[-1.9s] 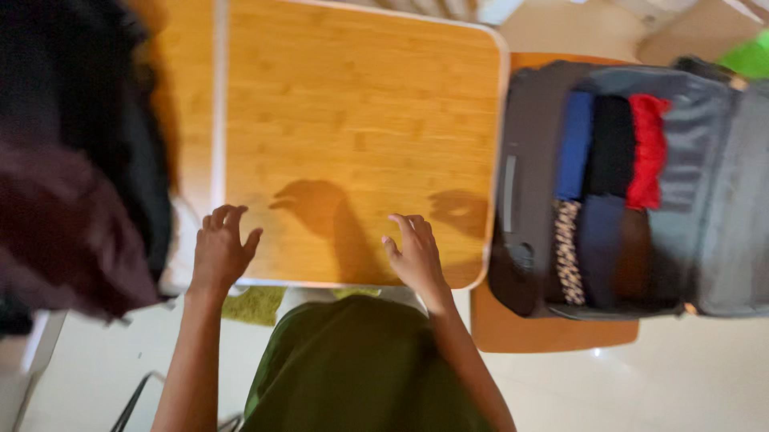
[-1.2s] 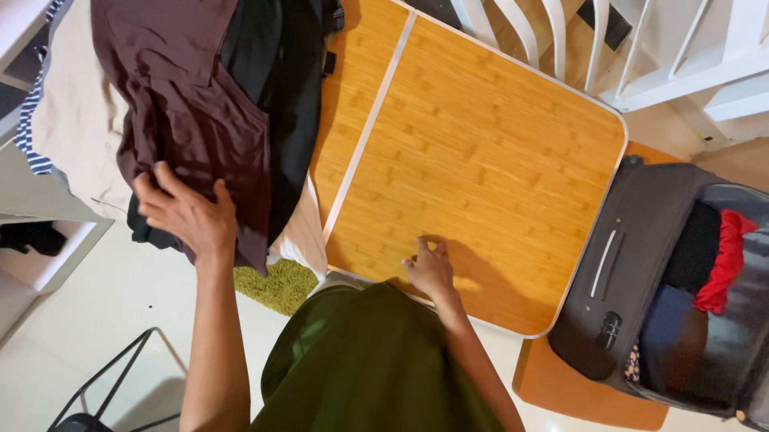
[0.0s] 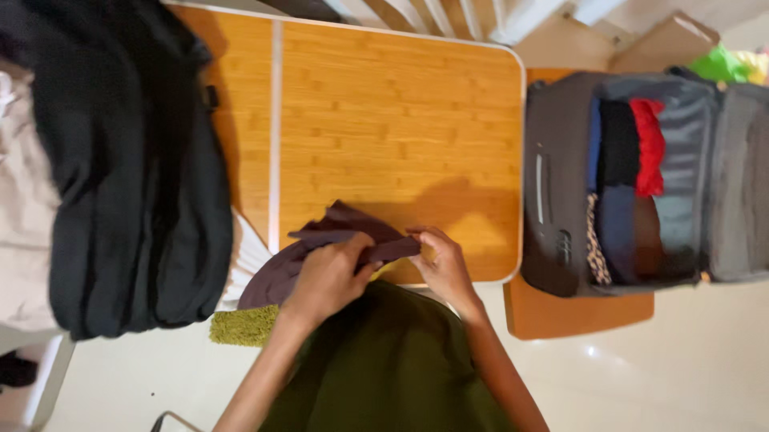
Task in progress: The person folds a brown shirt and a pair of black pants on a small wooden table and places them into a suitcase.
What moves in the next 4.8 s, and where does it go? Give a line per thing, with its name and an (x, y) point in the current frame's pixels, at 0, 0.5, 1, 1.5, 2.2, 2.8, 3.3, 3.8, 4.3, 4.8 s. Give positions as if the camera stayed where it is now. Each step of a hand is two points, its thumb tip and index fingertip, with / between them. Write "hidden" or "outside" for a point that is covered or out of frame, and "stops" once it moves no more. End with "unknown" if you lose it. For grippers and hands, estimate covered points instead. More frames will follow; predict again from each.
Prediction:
dark brown T-shirt: (330, 240) (470, 265) (483, 272) (465, 240) (396, 178) (373, 173) (376, 149) (373, 155) (388, 160) (386, 156)
left hand: (380, 265)/(374, 249) (397, 254)/(419, 230) (375, 273)/(383, 260) (313, 235)/(321, 219) (352, 185)/(328, 166) (312, 180)/(279, 153) (327, 148)/(291, 128) (344, 220)/(311, 201) (342, 225)/(312, 201) (343, 230)/(315, 205)
right hand: (408, 251)/(410, 236) (527, 283)/(542, 290) (609, 306)/(603, 287) (646, 219)/(647, 204) (473, 188)/(476, 182) (459, 206)/(470, 172) (455, 150)/(470, 129) (475, 206)/(476, 207) (516, 235)/(507, 226) (494, 255)/(505, 248)

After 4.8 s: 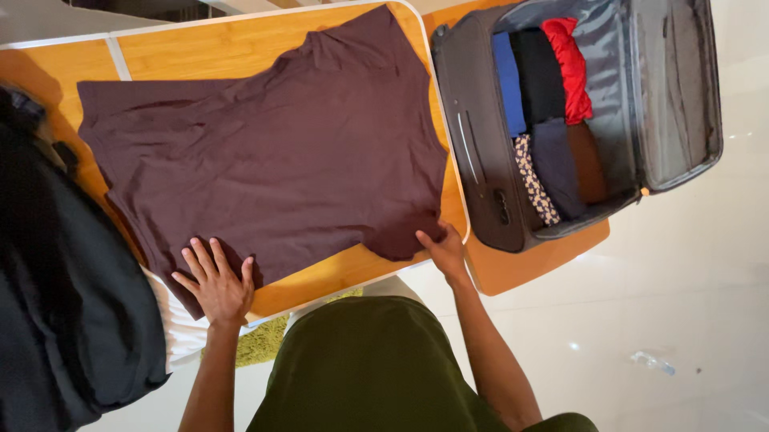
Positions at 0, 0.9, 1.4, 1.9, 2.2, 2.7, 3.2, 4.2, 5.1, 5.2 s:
dark brown T-shirt: (276, 162) (291, 176) (297, 174) (295, 179) (288, 178) (284, 172) (283, 162) (269, 127) (286, 161) (286, 159)
left hand: (248, 259)/(210, 240) (274, 305)/(253, 274) (232, 310)/(230, 298) (227, 325)/(230, 309) (242, 297)/(237, 288) (266, 287)/(238, 267) (228, 244)/(209, 229) (134, 83)/(111, 57) (156, 187)/(156, 173) (163, 187)/(158, 175)
right hand: (420, 233)/(432, 221) (450, 252)/(449, 253) (458, 263)/(464, 276) (464, 267)/(477, 261) (396, 257)/(405, 251) (387, 265)/(399, 225) (385, 196)/(393, 183) (370, 26)/(364, 16) (401, 140)/(401, 136) (395, 136)/(395, 129)

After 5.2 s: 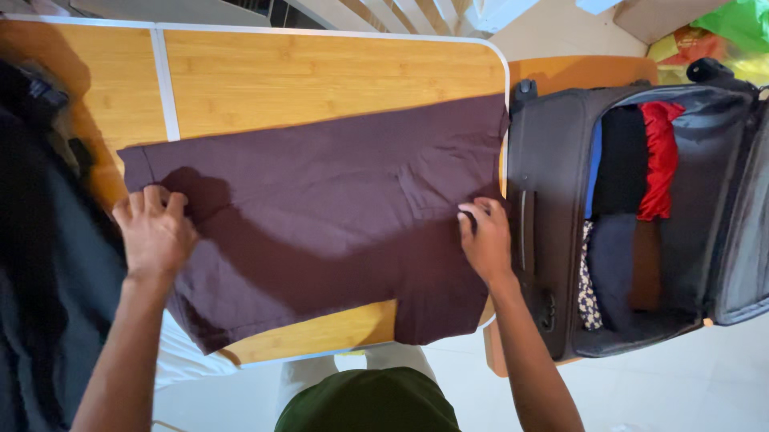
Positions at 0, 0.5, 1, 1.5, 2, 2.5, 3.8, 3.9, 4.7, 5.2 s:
dark brown T-shirt: (330, 216) (325, 210) (326, 221) (320, 229) (322, 235) (326, 246) (309, 246) (302, 240) (306, 219) (320, 221)
left hand: (183, 219)/(180, 205) (232, 186)/(191, 157) (263, 253)/(216, 219) (250, 328)/(209, 304) (205, 351)/(201, 336) (204, 363)/(204, 351) (170, 340)/(167, 332) (153, 314)/(150, 307) (154, 269)/(136, 267) (405, 225)/(389, 207)
right hand: (462, 215)/(464, 205) (393, 194)/(412, 157) (396, 236)/(420, 204) (439, 298)/(475, 284) (476, 313)/(484, 318) (475, 345)/(469, 339) (513, 190)/(507, 181) (507, 155)/(500, 146) (444, 177)/(465, 162) (468, 170)/(465, 157)

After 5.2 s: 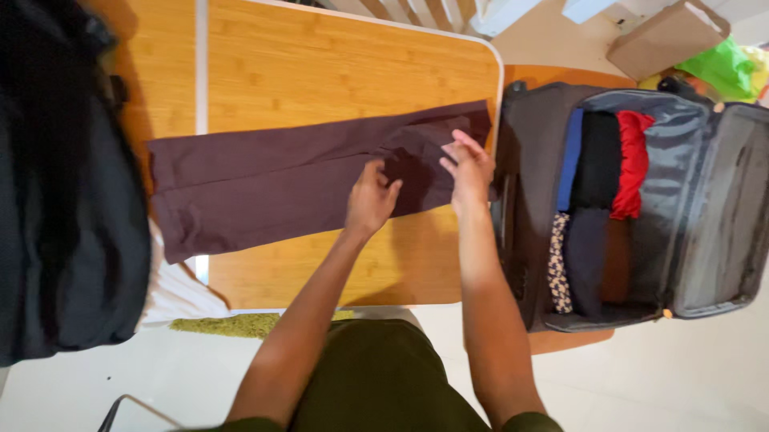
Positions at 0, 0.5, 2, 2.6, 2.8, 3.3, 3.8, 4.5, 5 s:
dark brown T-shirt: (324, 178) (320, 182) (340, 215) (338, 214) (334, 217) (327, 223) (327, 232) (324, 235) (320, 236)
left hand: (400, 186)/(387, 169) (402, 152)/(395, 159) (212, 236)/(172, 228) (196, 225)/(169, 225) (201, 230)/(185, 236) (184, 240)/(167, 241) (180, 237)/(160, 235) (183, 237)/(178, 231) (171, 244)/(169, 236)
right hand: (459, 143)/(456, 134) (470, 174)/(460, 165) (425, 229)/(443, 202) (423, 234)/(443, 206) (406, 230)/(427, 201) (341, 238)/(355, 207) (339, 244)/(361, 212) (299, 264)/(316, 229) (241, 287)/(237, 247)

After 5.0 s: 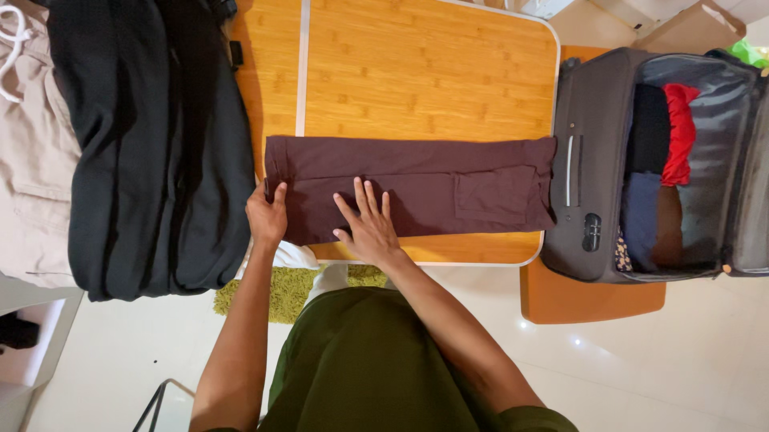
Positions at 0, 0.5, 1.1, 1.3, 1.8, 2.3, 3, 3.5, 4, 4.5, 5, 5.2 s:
dark brown T-shirt: (411, 188) (417, 191) (422, 194) (424, 193) (422, 191) (419, 195) (442, 195) (438, 192) (441, 191) (446, 192) (455, 197) (455, 195)
left hand: (283, 185)/(278, 180) (315, 183)/(305, 170) (324, 192)/(319, 189) (320, 172)/(316, 156) (333, 178)/(328, 149) (322, 193)/(302, 177) (371, 192)/(371, 178) (364, 180)/(359, 155) (367, 180)/(343, 150) (383, 180)/(354, 158) (408, 192)/(414, 174) (407, 194)/(412, 172)
right hand: (335, 232)/(336, 194) (337, 240)/(339, 197) (349, 210)/(376, 189) (346, 223)/(363, 198) (351, 227)/(359, 213) (352, 221)/(352, 206) (376, 204)/(386, 197) (377, 217)/(385, 194) (366, 237)/(372, 210) (382, 217)/(390, 199) (406, 221)/(418, 200) (405, 221)/(423, 197)

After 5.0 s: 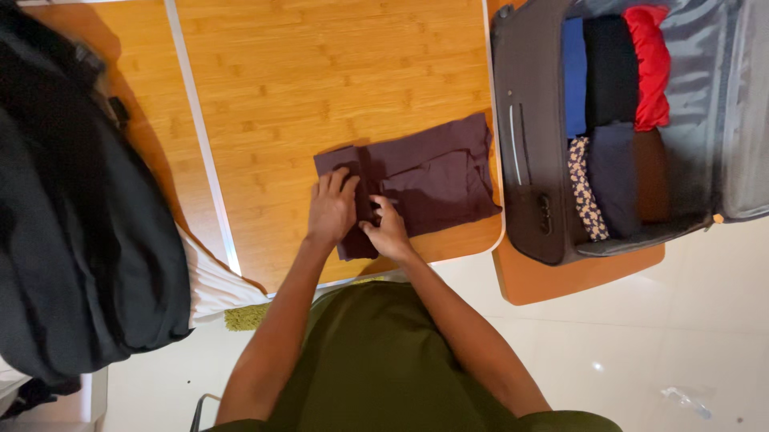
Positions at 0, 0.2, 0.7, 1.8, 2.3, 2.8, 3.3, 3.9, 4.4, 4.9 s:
dark brown T-shirt: (408, 186) (407, 184) (407, 183) (382, 188) (396, 179) (397, 183) (394, 186) (354, 190) (351, 195) (354, 212)
left hand: (352, 195)/(353, 174) (353, 197)/(353, 171) (360, 196)/(351, 165) (330, 199)/(303, 192) (357, 180)/(351, 160) (374, 195)/(370, 161) (363, 181)/(361, 156) (323, 223)/(308, 205) (312, 159)/(280, 137) (312, 182)/(316, 172)
right hand: (360, 224)/(372, 196) (358, 226)/(373, 194) (361, 241)/(370, 197) (360, 217)/(360, 208) (376, 219)/(386, 190) (373, 227)/(396, 214) (368, 234)/(379, 223) (376, 245)/(377, 222) (393, 162)/(405, 143) (407, 193)/(399, 180)

